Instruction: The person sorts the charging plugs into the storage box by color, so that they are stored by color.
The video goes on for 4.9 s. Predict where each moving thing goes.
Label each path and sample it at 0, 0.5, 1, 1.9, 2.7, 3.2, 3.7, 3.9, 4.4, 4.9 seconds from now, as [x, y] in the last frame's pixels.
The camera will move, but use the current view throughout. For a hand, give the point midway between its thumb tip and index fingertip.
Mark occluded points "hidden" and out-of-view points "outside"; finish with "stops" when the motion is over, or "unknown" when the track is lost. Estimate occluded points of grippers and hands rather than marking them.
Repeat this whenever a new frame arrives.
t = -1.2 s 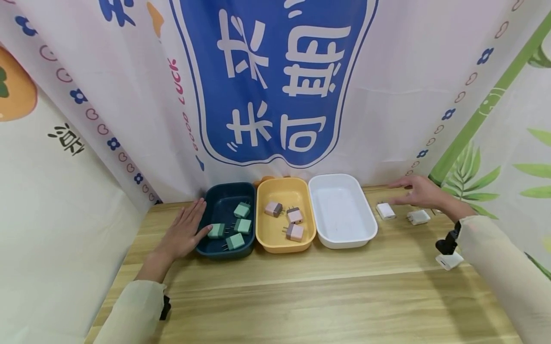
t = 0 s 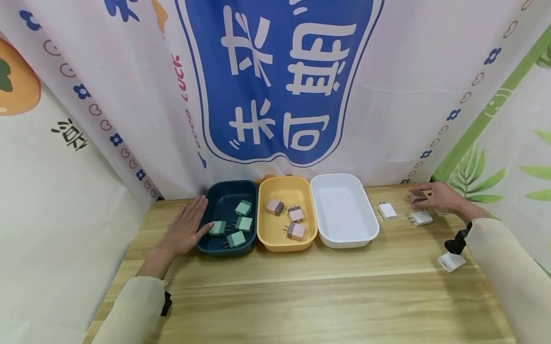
pink charging plug: [418, 198] [418, 198] [417, 200] [407, 201] [401, 198] [395, 195] [381, 193] [374, 192] [355, 191] [340, 192]
right hand: [401, 198] [404, 200] [405, 201] [394, 202] [387, 200] [382, 195] [369, 193] [363, 192] [345, 193] [329, 196]

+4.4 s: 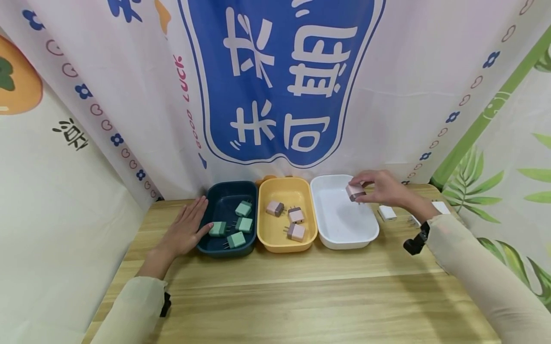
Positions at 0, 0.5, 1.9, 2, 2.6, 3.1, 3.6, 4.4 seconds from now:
pink charging plug: [356, 192] [340, 193] [294, 211] [292, 212] [284, 219] [279, 220] [273, 226] [273, 226]
right hand: [345, 194] [329, 197] [281, 214] [280, 214] [271, 220] [267, 221] [266, 219] [275, 215]

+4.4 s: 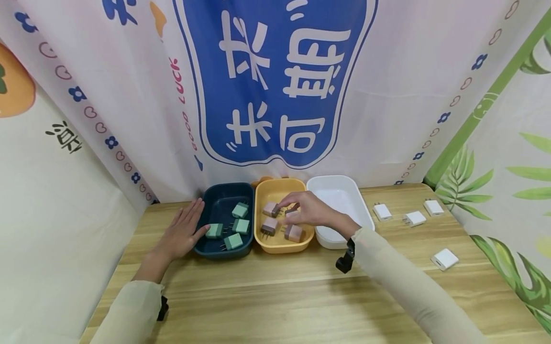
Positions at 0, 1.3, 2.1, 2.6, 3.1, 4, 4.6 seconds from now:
right hand: [272, 216] [308, 206] [334, 201] [351, 199] [364, 200] [372, 210] [372, 212]

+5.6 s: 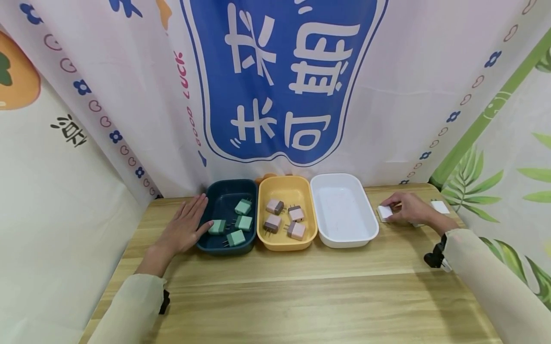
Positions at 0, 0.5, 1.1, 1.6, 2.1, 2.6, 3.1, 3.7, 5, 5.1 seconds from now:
white charging plug: [386, 212] [386, 210] [384, 201] [379, 193] [371, 189] [360, 187] [349, 188] [338, 190] [325, 203] [325, 203]
right hand: [375, 213] [376, 212] [374, 201] [370, 194] [362, 191] [351, 189] [339, 190] [327, 193] [316, 204] [316, 204]

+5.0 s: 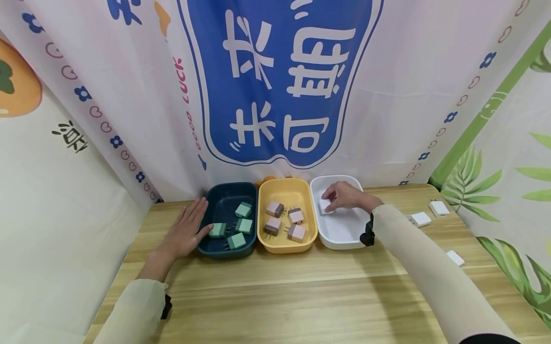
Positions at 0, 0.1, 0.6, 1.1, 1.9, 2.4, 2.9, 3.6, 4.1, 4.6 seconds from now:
right hand: [316, 206] [316, 206] [315, 205] [320, 199] [349, 198] [370, 204] [389, 216] [419, 234] [430, 247] [436, 255]

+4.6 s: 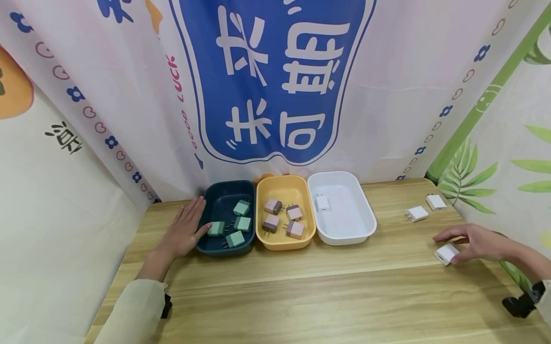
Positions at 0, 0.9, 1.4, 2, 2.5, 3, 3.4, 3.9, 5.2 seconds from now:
white charging plug: [448, 253] [447, 254] [441, 251] [429, 244] [417, 229] [402, 216] [391, 211] [377, 204] [352, 194]
right hand: [434, 249] [434, 255] [427, 253] [417, 244] [405, 230] [391, 217] [380, 212] [365, 206] [341, 197]

